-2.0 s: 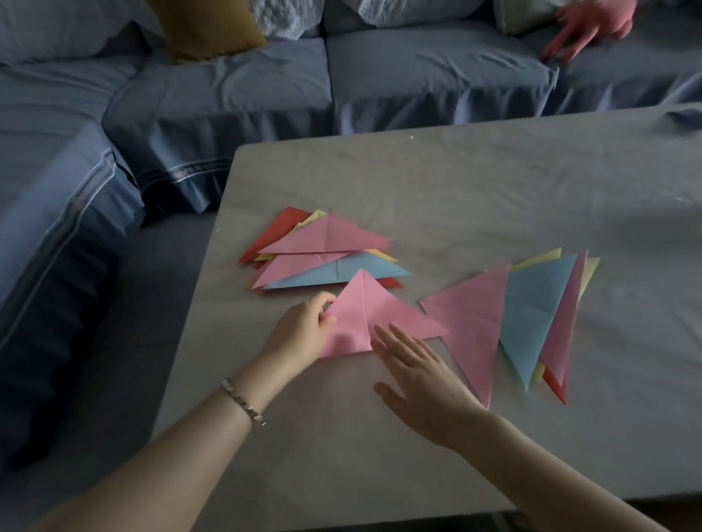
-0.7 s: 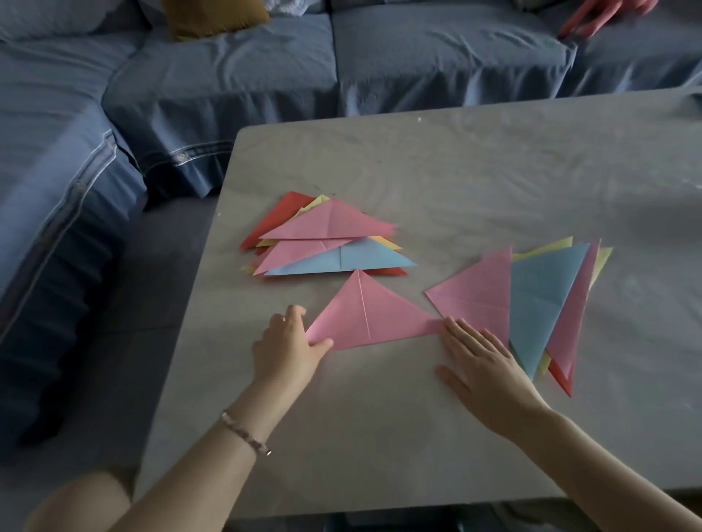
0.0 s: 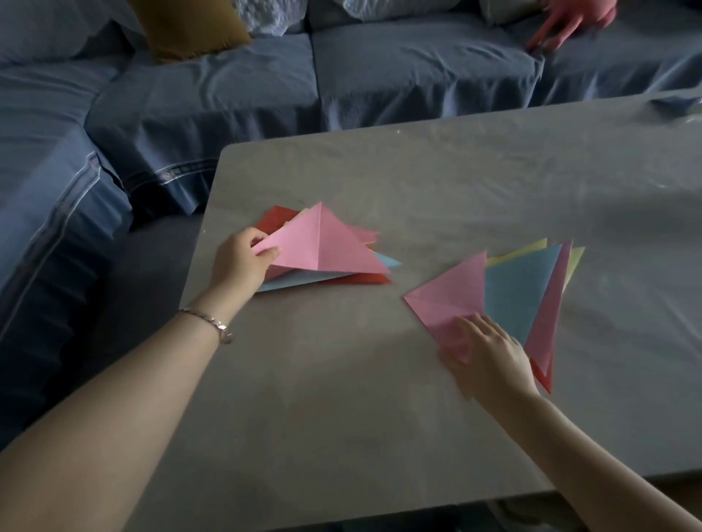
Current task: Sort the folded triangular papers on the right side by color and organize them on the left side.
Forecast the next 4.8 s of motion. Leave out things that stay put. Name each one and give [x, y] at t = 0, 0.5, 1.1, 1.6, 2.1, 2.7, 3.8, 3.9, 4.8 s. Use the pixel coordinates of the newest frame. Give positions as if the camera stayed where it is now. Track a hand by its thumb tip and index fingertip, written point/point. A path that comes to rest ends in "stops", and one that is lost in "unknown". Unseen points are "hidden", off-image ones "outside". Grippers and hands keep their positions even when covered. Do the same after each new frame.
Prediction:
pink paper triangle: [320, 243] [320, 259] [320, 259] [320, 259] [320, 259] [320, 259] [320, 259] [320, 259] hidden
pink paper triangle: [452, 299] [454, 301] [422, 301] [395, 327] [366, 316] [364, 320] [390, 329] [379, 295] [332, 258]
blue paper triangle: [516, 292] [516, 292] [516, 292] [516, 292] [516, 292] [516, 292] [511, 285] [511, 285] [387, 322]
left hand: [277, 247]/[269, 246] [393, 345]/[388, 342] [418, 341]/[422, 331] [376, 351]/[367, 331] [330, 334]/[334, 319] [300, 375]/[296, 373] [328, 352]/[327, 367] [315, 315]/[314, 334] [373, 332]/[377, 328]
right hand: [445, 356]/[453, 335] [415, 369]/[425, 341] [441, 342]/[438, 323] [397, 379]/[388, 369] [368, 378]/[373, 355] [420, 342]/[432, 341] [481, 328]/[493, 314] [487, 324]/[495, 317] [398, 361]/[392, 362]

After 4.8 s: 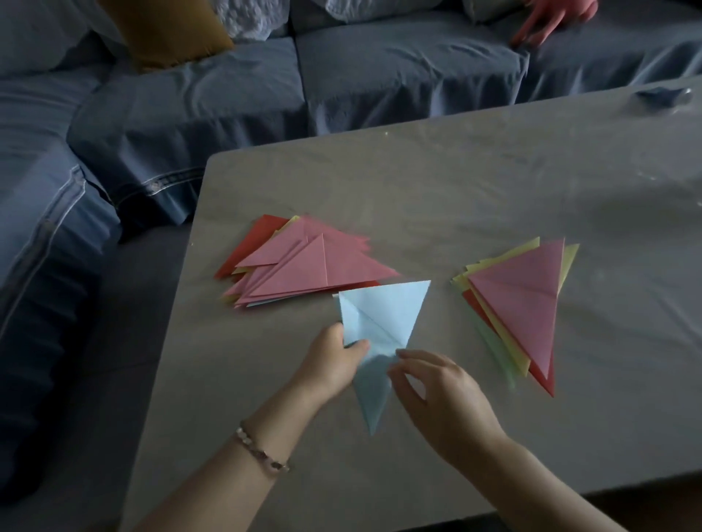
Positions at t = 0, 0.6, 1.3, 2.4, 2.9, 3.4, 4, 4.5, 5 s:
blue paper triangle: [378, 332] [350, 311] [355, 318] [326, 259] stops
pink paper triangle: [524, 294] [524, 294] [524, 294] [454, 320] [370, 342] [358, 335] [362, 335] [380, 348] [391, 338]
yellow paper triangle: [499, 327] [499, 327] [499, 327] [499, 327] [499, 327] [499, 327] [513, 287] [512, 283] [507, 286]
left hand: [366, 341]/[370, 336] [357, 352]/[354, 334] [316, 350]/[287, 326] [397, 332]/[394, 339] [317, 352]/[324, 337] [337, 380]/[335, 372] [321, 357]/[298, 334] [364, 377]/[321, 348] [353, 372]/[339, 384]
right hand: [392, 371]/[386, 373] [360, 373]/[369, 353] [439, 340]/[438, 342] [453, 350]/[444, 347] [392, 375]/[389, 352] [404, 383]/[416, 353] [490, 339]/[490, 321] [490, 312]/[494, 323] [505, 318]/[506, 338]

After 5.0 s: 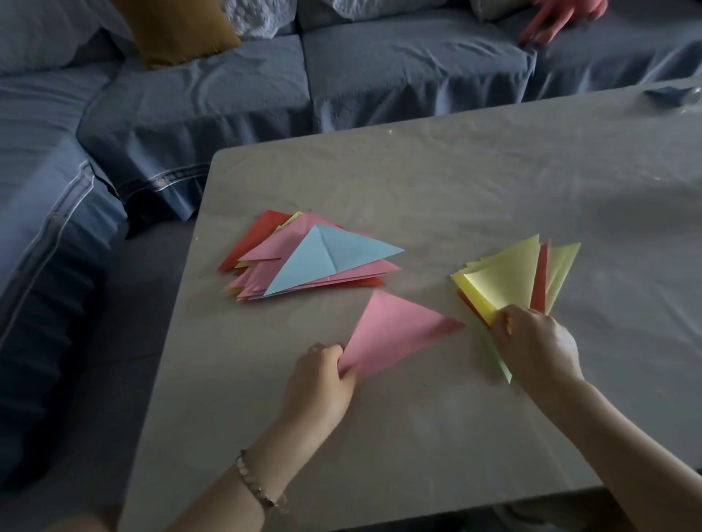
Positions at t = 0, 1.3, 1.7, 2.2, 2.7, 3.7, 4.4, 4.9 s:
pink paper triangle: [389, 331] [329, 254] [329, 254] [329, 254] hidden hidden hidden hidden
yellow paper triangle: [505, 281] [359, 318] [353, 324] [359, 319] [338, 242] [352, 263] stops
red paper triangle: [541, 280] [541, 280] [541, 280] [503, 290] [505, 284] [354, 320] [357, 327] [362, 325]
yellow paper triangle: hidden [491, 259] [491, 259] [491, 259] [491, 259] [491, 259] [500, 277] [501, 277]
left hand: [352, 365]/[338, 376] [360, 372]/[362, 351] [301, 387]/[302, 388] [330, 361]/[299, 336] [281, 265]/[274, 279] [349, 349]/[336, 314] [323, 347]/[299, 316] [322, 338]/[311, 342]
right hand: [504, 315]/[505, 335] [369, 367]/[382, 366] [416, 360]/[423, 308] [478, 327]/[500, 293] [488, 318]/[497, 306] [363, 369]/[371, 348] [470, 324]/[479, 291] [484, 315]/[490, 314]

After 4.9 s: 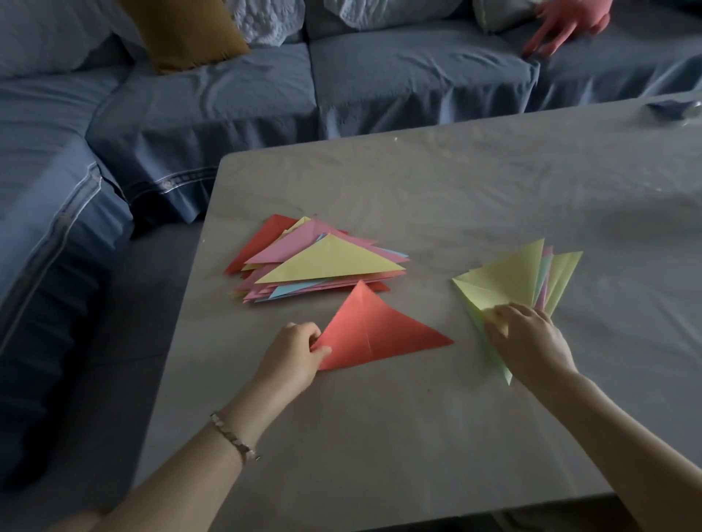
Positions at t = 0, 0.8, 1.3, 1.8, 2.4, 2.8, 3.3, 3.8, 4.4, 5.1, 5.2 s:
red paper triangle: [371, 330] [316, 257] stops
yellow paper triangle: [507, 285] [484, 299] [388, 325] [362, 324] [363, 328] [364, 325] [357, 320] [315, 242] [315, 252] stops
green paper triangle: [543, 272] [543, 272] [543, 272] [543, 272] [543, 272] [502, 284] [498, 292] [489, 295] [393, 332] [361, 320] [362, 322]
left hand: [328, 343]/[317, 346] [361, 312]/[355, 310] [347, 341]/[358, 330] [376, 377]/[365, 362] [312, 381]/[295, 373] [329, 349]/[301, 326] [321, 369]/[317, 373] [273, 261]/[268, 240] [362, 351]/[375, 339] [351, 375]/[345, 362] [326, 379]/[320, 365]
right hand: [489, 322]/[495, 322] [480, 332]/[466, 309] [401, 364]/[392, 339] [382, 390]/[381, 360] [438, 381]/[439, 320] [459, 343]/[462, 306] [485, 338]/[492, 328] [497, 334]/[492, 333] [400, 378]/[396, 370] [369, 381]/[381, 363] [388, 368]/[403, 356]

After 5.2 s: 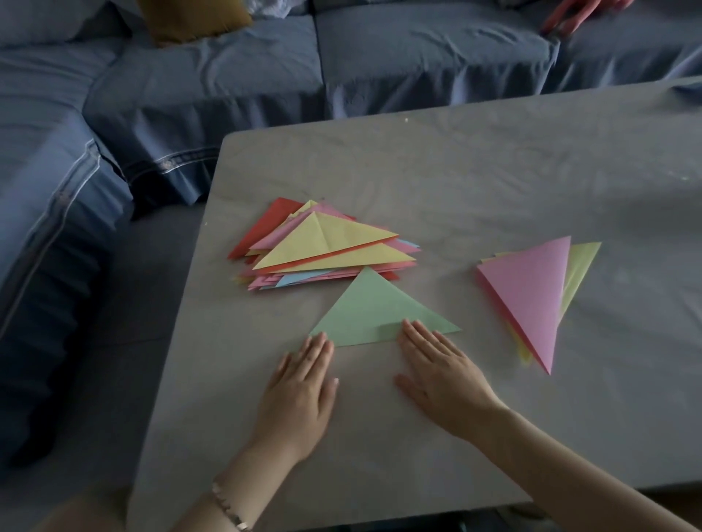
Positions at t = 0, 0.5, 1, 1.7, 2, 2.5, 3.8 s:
green paper triangle: [371, 312] [373, 313] [393, 297] [303, 270] stops
pink paper triangle: [532, 291] [532, 291] [531, 279] [524, 286] [523, 287] [521, 288] [373, 320]
left hand: [333, 369]/[326, 353] [339, 335]/[309, 308] [341, 314]/[332, 329] [376, 316]/[381, 325] [405, 351]/[410, 348] [388, 350]/[395, 345] [372, 368]/[366, 356]
right hand: [397, 359]/[411, 346] [435, 363]/[446, 321] [508, 325]/[512, 311] [506, 326]/[492, 316] [509, 339]/[516, 321] [526, 342]/[528, 325] [374, 374]/[381, 350]

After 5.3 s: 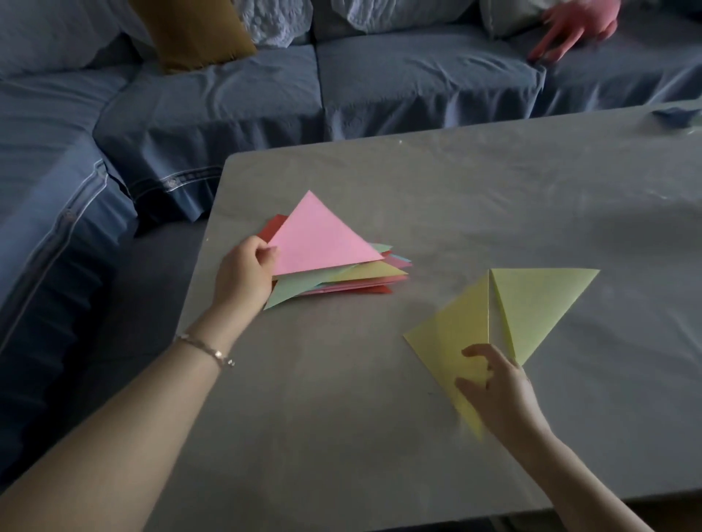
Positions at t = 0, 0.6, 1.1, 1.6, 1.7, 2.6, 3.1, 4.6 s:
yellow paper triangle: [455, 335] [392, 331] [371, 323] [367, 333] [368, 332] [341, 248] [318, 261] [318, 261]
yellow paper triangle: [535, 302] [535, 302] [535, 302] [535, 302] [535, 302] [532, 295] [452, 315] [366, 336]
left hand: [273, 245]/[269, 254] [350, 353]/[350, 324] [362, 370]/[359, 364] [306, 380]/[298, 385] [314, 361]/[300, 370] [294, 276]/[284, 287] [408, 336]/[398, 363] [309, 387]/[307, 383]
right hand: [455, 378]/[457, 350] [413, 375]/[392, 358] [371, 375]/[376, 360] [442, 361]/[458, 338] [440, 360]/[459, 340] [524, 334]/[524, 336] [448, 355]/[440, 339] [435, 374]/[454, 354]

